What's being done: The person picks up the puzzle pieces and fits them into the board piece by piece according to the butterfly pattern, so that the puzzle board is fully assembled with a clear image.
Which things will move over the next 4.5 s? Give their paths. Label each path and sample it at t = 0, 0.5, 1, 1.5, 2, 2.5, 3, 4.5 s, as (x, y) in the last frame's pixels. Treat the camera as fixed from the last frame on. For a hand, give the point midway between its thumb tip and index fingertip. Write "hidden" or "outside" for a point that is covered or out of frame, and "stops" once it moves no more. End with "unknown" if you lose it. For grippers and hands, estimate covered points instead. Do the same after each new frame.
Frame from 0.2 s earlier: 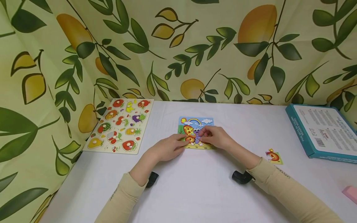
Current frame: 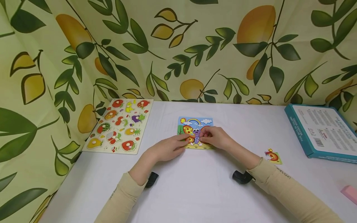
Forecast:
orange wing puzzle piece: (273, 157) (273, 157) (273, 157) (259, 153) (209, 140) (206, 139) stops
left hand: (189, 146) (197, 148) (198, 149) stops
right hand: (202, 139) (209, 141) (275, 156) (265, 151) (217, 137) (213, 136) (212, 138) (212, 139)

